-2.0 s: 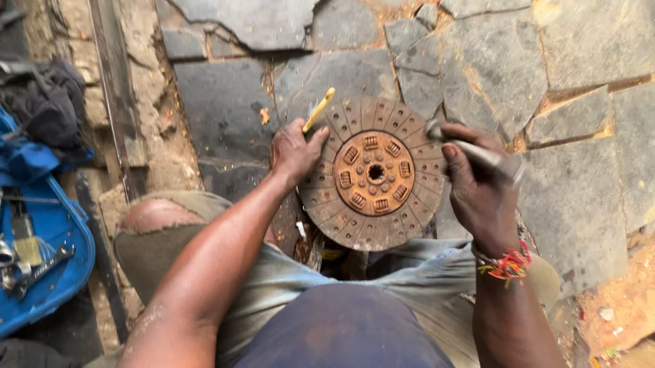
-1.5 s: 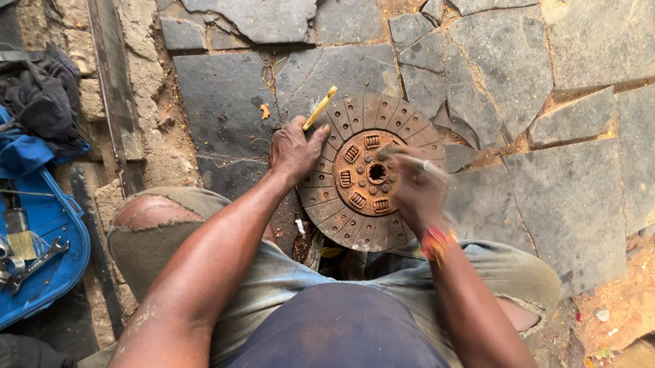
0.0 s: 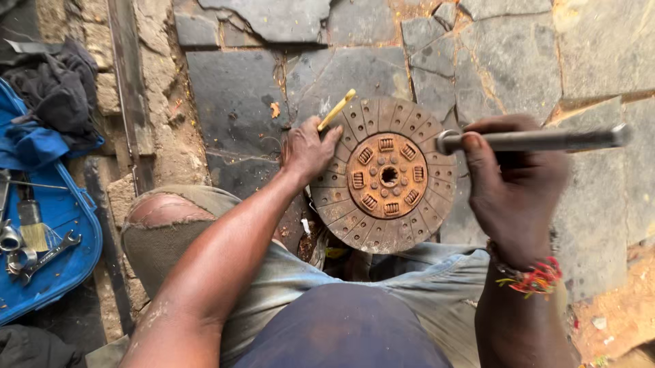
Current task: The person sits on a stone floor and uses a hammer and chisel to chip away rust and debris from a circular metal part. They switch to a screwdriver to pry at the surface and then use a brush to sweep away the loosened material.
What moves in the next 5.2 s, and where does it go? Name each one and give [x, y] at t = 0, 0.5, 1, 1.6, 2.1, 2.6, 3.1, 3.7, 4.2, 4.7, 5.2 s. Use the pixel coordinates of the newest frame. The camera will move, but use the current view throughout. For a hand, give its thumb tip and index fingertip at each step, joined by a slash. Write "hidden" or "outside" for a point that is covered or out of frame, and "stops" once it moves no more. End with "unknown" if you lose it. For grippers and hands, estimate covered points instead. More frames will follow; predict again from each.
steel shaft with knob end: [532, 140] [400, 154] [349, 162] [411, 158] [482, 136] [543, 138] [455, 156] [446, 166] [471, 139] [551, 143] [498, 184]
left hand: [336, 131]/[324, 139] [339, 130]/[322, 138] [334, 124]/[327, 136] [339, 130]/[326, 140] [345, 133]/[329, 137] [337, 130]/[324, 137] [335, 127]/[323, 139] [336, 125]/[322, 136] [336, 117]/[325, 129] [339, 128]/[325, 131] [338, 127]/[326, 129]
right hand: [470, 138]/[471, 139] [556, 154]/[540, 156] [360, 169]/[346, 154] [420, 152]/[417, 143] [478, 114]/[470, 124] [483, 142]/[472, 137] [432, 132]/[431, 134] [441, 152]/[438, 147] [474, 123]/[468, 122] [523, 151]/[514, 147] [458, 159]/[454, 160]

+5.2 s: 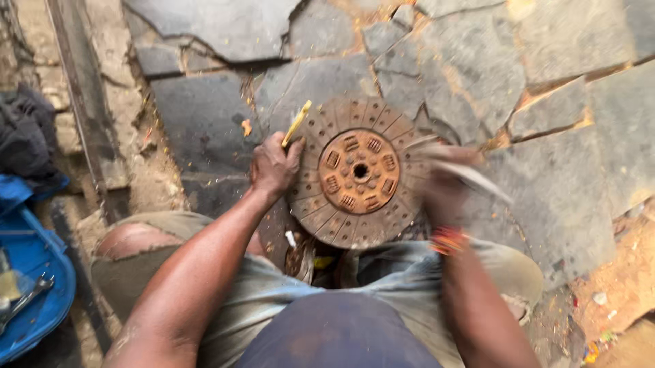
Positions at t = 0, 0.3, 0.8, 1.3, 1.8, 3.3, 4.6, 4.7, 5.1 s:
steel shaft with knob end: [461, 172] [497, 121] [492, 135] [454, 148] [425, 169] [389, 137] [483, 199] [383, 210] [378, 200]
left hand: [302, 137]/[291, 140] [300, 136]/[290, 140] [297, 140]/[286, 151] [301, 146]/[287, 147] [298, 137]/[288, 150] [304, 144]/[293, 156] [299, 139]/[289, 151] stops
right hand: [418, 153]/[417, 154] [477, 110]/[478, 117] [476, 118]/[461, 131] [436, 140]/[433, 144] [378, 150]/[377, 140] [369, 158]/[372, 157] [440, 196]/[449, 187] [363, 204]/[359, 199] [360, 193]/[362, 187]

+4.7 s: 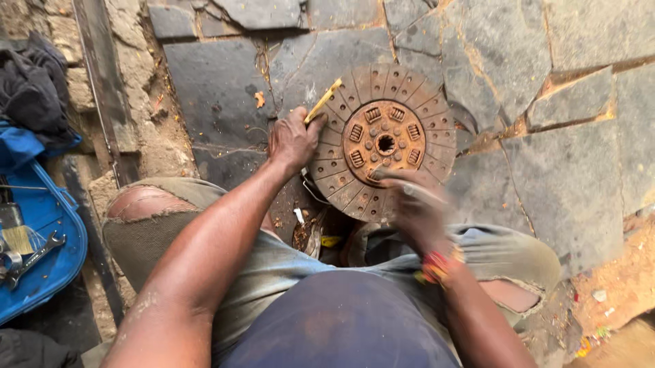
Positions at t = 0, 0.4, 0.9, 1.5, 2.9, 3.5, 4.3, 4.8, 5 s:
rusty round clutch disc: [385, 143] [380, 142] [380, 137] [381, 140] [375, 141] [363, 147] stops
steel shaft with knob end: [409, 187] [401, 179] [456, 162] [487, 151] [292, 89] [299, 85] [301, 81] [302, 87] [301, 87]
yellow-handled knife: [322, 101] [317, 101] [319, 96] [318, 103] [463, 151] [449, 187] [450, 199] [438, 220] [420, 232]
left hand: [325, 115]/[309, 127] [320, 116]/[309, 123] [320, 111]/[304, 123] [322, 116]/[310, 120] [322, 97]/[297, 100] [322, 96]/[304, 99] [328, 89]/[300, 94] [331, 89]/[307, 89] [330, 92]/[305, 92]
right hand: [389, 180]/[385, 174] [383, 171]/[385, 165] [438, 152]/[427, 155] [466, 154]/[461, 158] [426, 155]/[431, 151] [410, 164]/[408, 153] [410, 172]/[413, 165] [413, 180]/[413, 175] [380, 202]/[383, 207]

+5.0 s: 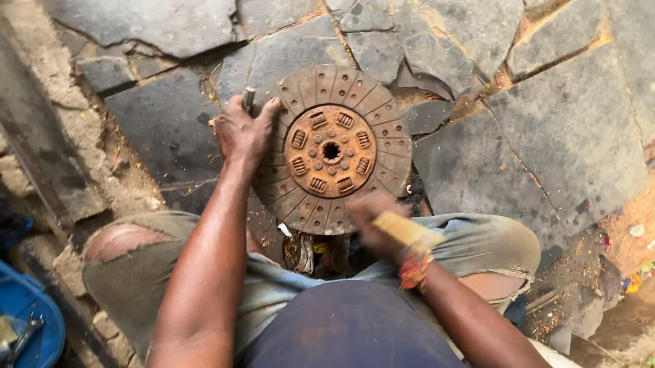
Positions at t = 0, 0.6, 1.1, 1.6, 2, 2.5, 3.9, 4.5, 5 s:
rusty round clutch disc: [331, 150] [339, 134] [340, 139] [341, 151] [345, 154] [344, 150] [347, 149] [349, 153] [344, 150]
steel shaft with knob end: [248, 100] [246, 98] [251, 101] [252, 113] [258, 115] [259, 111] [264, 112] [265, 115] [264, 109]
yellow-handled knife: [399, 228] [364, 198] [404, 172] [352, 190] [400, 152] [364, 186] [364, 174] [386, 129] [359, 148]
left hand: [278, 98]/[255, 103] [275, 94]/[259, 106] [275, 98]/[261, 111] [279, 110]/[264, 123] [284, 112]/[268, 124] [284, 116]/[271, 125] [288, 109]/[274, 120] [286, 112]/[274, 122] [289, 108]/[271, 117]
right hand: [353, 204]/[357, 209] [344, 165]/[347, 160] [356, 157]/[357, 153] [336, 150]/[338, 147] [343, 161]/[344, 145] [334, 147]/[331, 139] [329, 141]/[331, 134] [338, 109]/[337, 104] [309, 132]/[311, 131]

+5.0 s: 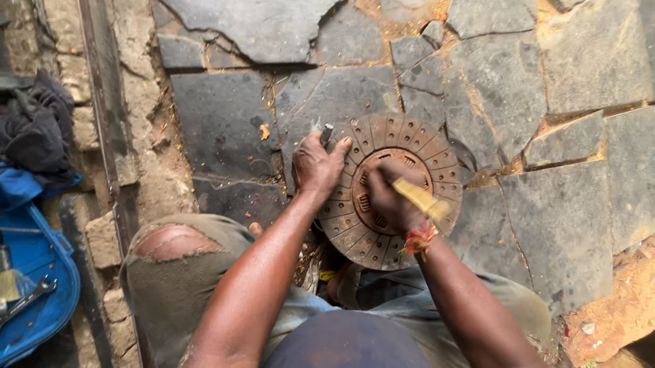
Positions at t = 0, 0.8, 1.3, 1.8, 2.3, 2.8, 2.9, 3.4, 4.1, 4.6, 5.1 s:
yellow-handled knife: [414, 195] [413, 204] [411, 206] [417, 204] [411, 226] [386, 241] [414, 202] [427, 199] [407, 226] [393, 226] [399, 241]
left hand: [350, 141]/[328, 143] [348, 144]/[325, 143] [351, 143]/[331, 144] [349, 146]/[333, 149] [350, 147]/[334, 153] [353, 146]/[330, 150] [352, 145]/[333, 148] [350, 149]/[330, 156] [349, 144]/[331, 149] [348, 138]/[326, 137] [344, 145]/[327, 148]
right hand: [372, 170]/[373, 169] [383, 165]/[382, 165] [375, 171]/[378, 171] [372, 173]/[374, 170] [377, 179]/[378, 176] [368, 189]/[368, 188] [378, 176]/[378, 176] [387, 170]/[386, 172] [380, 181]/[381, 179] [390, 175]/[391, 172] [386, 190]/[388, 199]

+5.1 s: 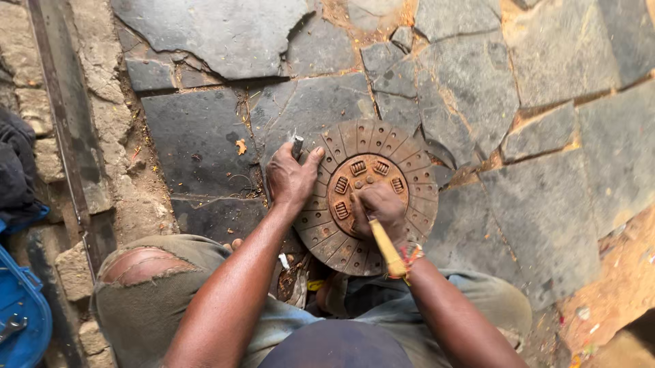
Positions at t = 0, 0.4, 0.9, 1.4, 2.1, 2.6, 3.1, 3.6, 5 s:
rusty round clutch disc: [365, 196] [368, 195] [368, 193] [368, 196] [375, 186] [395, 191] [395, 191] [370, 181] [371, 189]
steel shaft with knob end: [297, 147] [298, 146] [298, 144] [299, 145] [290, 131] [365, 231] [348, 221] [266, 167] [275, 169]
yellow-handled knife: [381, 239] [409, 208] [419, 198] [416, 208] [416, 276] [429, 311] [446, 255] [417, 209] [427, 188]
left hand: [320, 148]/[304, 152] [320, 150]/[304, 155] [323, 144]/[303, 151] [321, 143]/[303, 147] [317, 133]/[292, 139] [384, 239]/[374, 244] [368, 229]/[360, 231] [293, 166]/[274, 172] [298, 169]/[282, 166]
right hand: [365, 189]/[368, 198] [371, 176]/[371, 177] [384, 167]/[388, 166] [376, 174]/[379, 169] [373, 263]/[373, 257] [390, 274]/[392, 264] [398, 238]/[392, 227] [400, 183]/[401, 181] [393, 168]/[393, 162]

